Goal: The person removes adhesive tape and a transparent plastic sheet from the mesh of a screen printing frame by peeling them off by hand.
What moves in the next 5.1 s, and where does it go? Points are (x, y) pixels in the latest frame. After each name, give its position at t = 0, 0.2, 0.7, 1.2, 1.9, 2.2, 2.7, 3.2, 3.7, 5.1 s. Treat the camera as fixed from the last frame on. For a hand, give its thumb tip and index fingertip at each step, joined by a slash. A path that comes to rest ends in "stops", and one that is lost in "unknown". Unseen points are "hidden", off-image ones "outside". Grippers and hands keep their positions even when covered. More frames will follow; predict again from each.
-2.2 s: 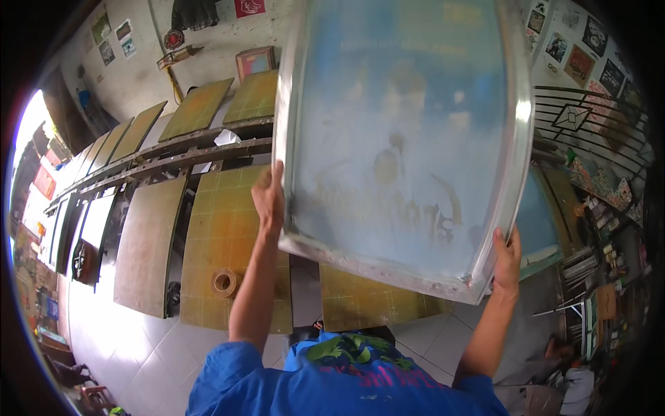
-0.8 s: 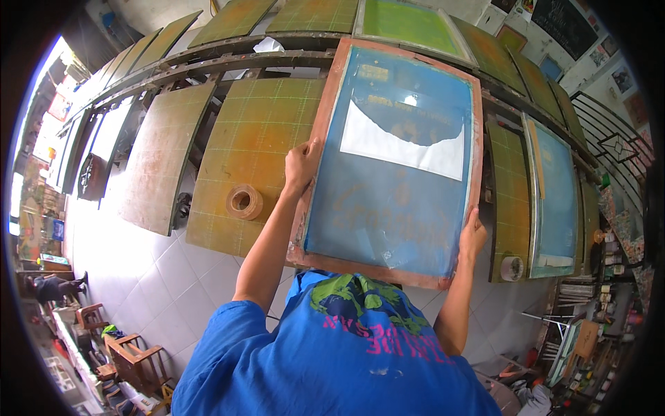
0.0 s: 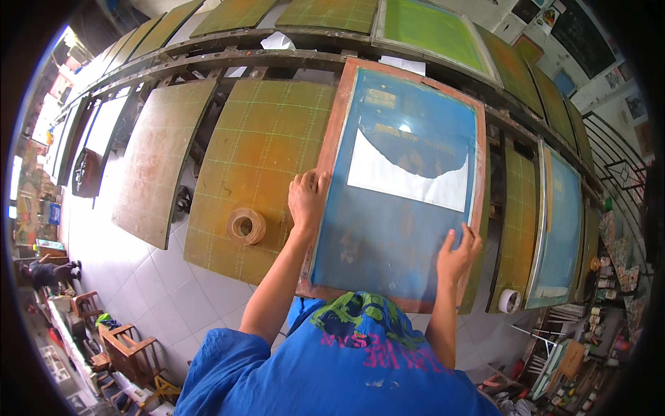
right hand: (452, 232)/(465, 225) (390, 219)/(399, 203) (359, 155)/(362, 148) (343, 90)/(342, 86) (356, 79)/(356, 76) (369, 78)/(371, 70) (369, 78)/(369, 72) (368, 76)/(369, 73) (376, 77)/(377, 75) (377, 86)/(374, 82)

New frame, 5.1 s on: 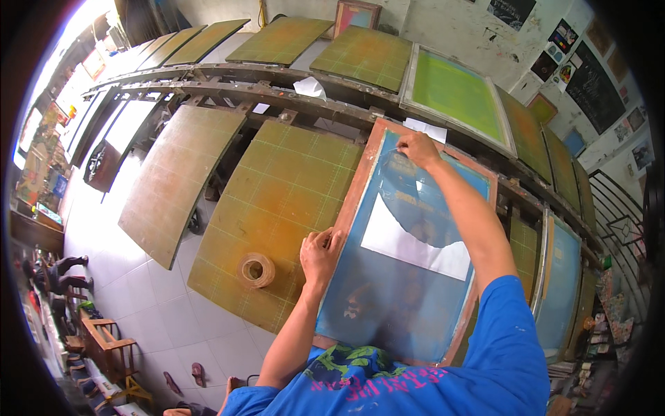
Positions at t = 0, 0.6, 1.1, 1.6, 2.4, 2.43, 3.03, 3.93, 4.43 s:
clear adhesive tape: (396, 152) (407, 161) (407, 178) (387, 228) (373, 256) (370, 259) (316, 224) (321, 223) (323, 222)
left hand: (340, 234)/(332, 231) (341, 233)/(332, 231) (340, 233)/(332, 232) (340, 231)/(329, 229) (368, 265)/(361, 261) (366, 262)/(359, 258) (346, 244)/(326, 230) stops
right hand: (398, 149)/(396, 145) (411, 169)/(410, 167) (411, 191)/(409, 190) (391, 228)/(390, 228) (388, 262)/(399, 237) (389, 256)/(400, 232) (379, 150)/(379, 146) (381, 147)/(376, 144) (374, 152)/(375, 144)

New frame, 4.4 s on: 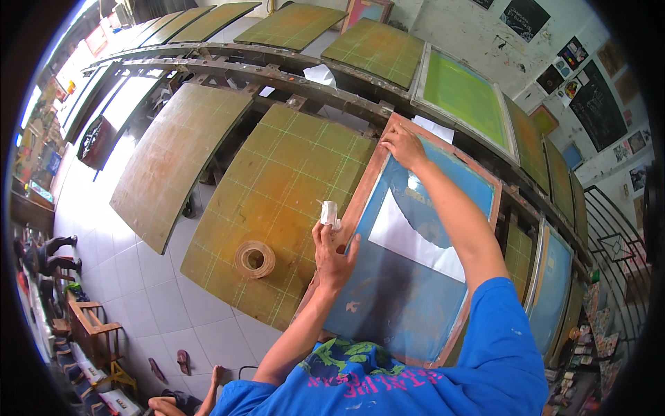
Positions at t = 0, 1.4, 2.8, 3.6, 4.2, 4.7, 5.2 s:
clear adhesive tape: (329, 213) (339, 214) (345, 219) (341, 218) (332, 212) (331, 213) (369, 216)
white sheet with taped edge: (410, 240) (410, 240) (410, 240) (405, 239) (433, 261) (432, 265) (436, 273)
left hand: (356, 238)/(333, 222) (377, 260)/(351, 223) (348, 235)/(340, 223) (355, 238)/(338, 222) (356, 240)/(331, 219) (356, 241)/(334, 222) (375, 256)/(370, 229)
right hand: (383, 146)/(384, 139) (409, 250)/(405, 251) (405, 183)/(407, 181) (413, 239)/(417, 236) (438, 293)/(442, 290) (454, 308)/(458, 306) (462, 331)/(465, 330)

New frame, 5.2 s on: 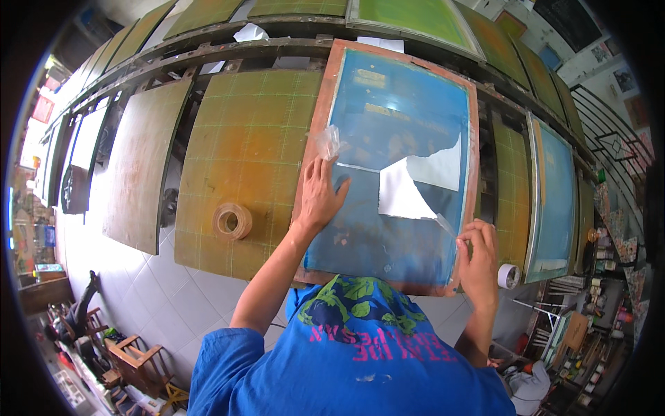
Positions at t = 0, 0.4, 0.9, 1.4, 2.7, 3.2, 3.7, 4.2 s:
clear adhesive tape: (328, 142) (337, 134) (332, 133) (413, 225) (285, 190) (281, 192) (283, 189) (303, 184)
white sheet with taped edge: (418, 182) (452, 205) (426, 166) (426, 166) (426, 166) (427, 163) (427, 162) (467, 169)
torn white paper scrap: hidden hidden (525, 302) (422, 283) (324, 219) (327, 211) (331, 210) (344, 201)
left hand: (348, 182)/(334, 155) (358, 175)/(348, 151) (369, 178)/(343, 139) (408, 243)/(407, 229) (283, 199)/(290, 200) (280, 201)/(287, 199) (280, 200)/(287, 191) (307, 200)/(303, 185)
right hand: (464, 241)/(467, 240) (534, 260)/(535, 258) (570, 308)/(570, 305) (435, 231)/(430, 217) (341, 162)/(343, 163) (393, 167)/(391, 169) (504, 197)/(497, 189) (559, 226)/(556, 226)

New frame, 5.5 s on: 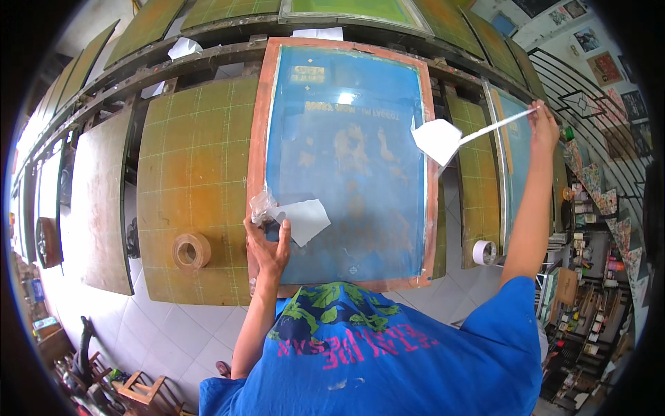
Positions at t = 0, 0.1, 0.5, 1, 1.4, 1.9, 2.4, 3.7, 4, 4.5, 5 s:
clear adhesive tape: (263, 204) (266, 205) (264, 204) (258, 203) (291, 163) (303, 201) (327, 240) (152, 279) (142, 279) (239, 250) (236, 220)
white sheet with taped edge: (437, 140) (448, 121) (460, 80) (489, 54) (378, 155) (405, 201) (363, 272) (255, 340) (255, 342) (262, 274) (261, 251)
torn white paper scrap: (306, 220) (308, 220) (307, 220) (302, 215) (327, 146) (360, 262) hidden (207, 336) (202, 325) (254, 274) (244, 228)
left hand: (285, 221)/(261, 208) (289, 221)/(263, 207) (288, 219)/(262, 206) (282, 215)/(256, 201) (358, 249)/(287, 176) (308, 222)/(319, 204) (336, 279)/(343, 214) (158, 310)/(167, 296) (155, 306)/(155, 281) (275, 282)/(253, 245) (243, 234)/(251, 225)
right hand: (538, 103)/(536, 103) (552, 90)/(550, 90) (572, 39)/(570, 38) unknown

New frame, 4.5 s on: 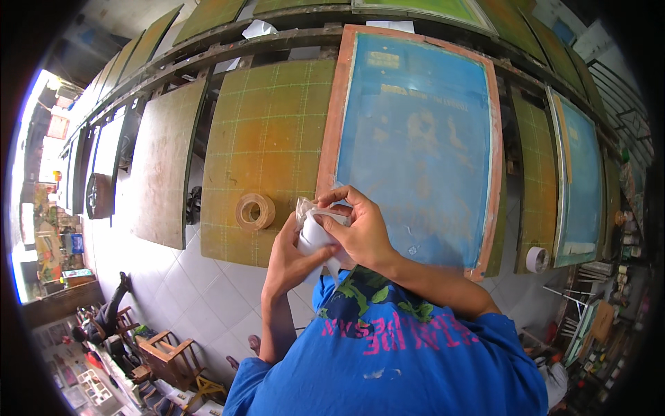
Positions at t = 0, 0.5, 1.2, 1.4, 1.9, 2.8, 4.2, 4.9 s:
clear adhesive tape: (306, 209) (304, 186) (315, 197) (316, 197) (318, 199) (318, 200) (310, 187) (311, 186)
white sheet with taped edge: (324, 237) (324, 220) (335, 216) (336, 217) (338, 219) (337, 216) (319, 191) (319, 191)
torn white paper scrap: (317, 234) (311, 195) (322, 202) (323, 201) (325, 204) (325, 204) (316, 190) (316, 189)
left hand: (337, 244)/(319, 209) (310, 200)/(319, 192) (324, 210)/(293, 189) (324, 210)/(295, 187) (325, 212)/(296, 189) (327, 213)/(297, 189) (337, 181)/(307, 175) (339, 181)/(307, 174)
right hand: (317, 215)/(321, 202) (380, 122)/(379, 117) (374, 111)/(376, 109) (372, 111)/(373, 106) (369, 109)/(372, 108) (405, 47)/(404, 56) (358, 78)/(367, 77) (359, 78)/(365, 78)

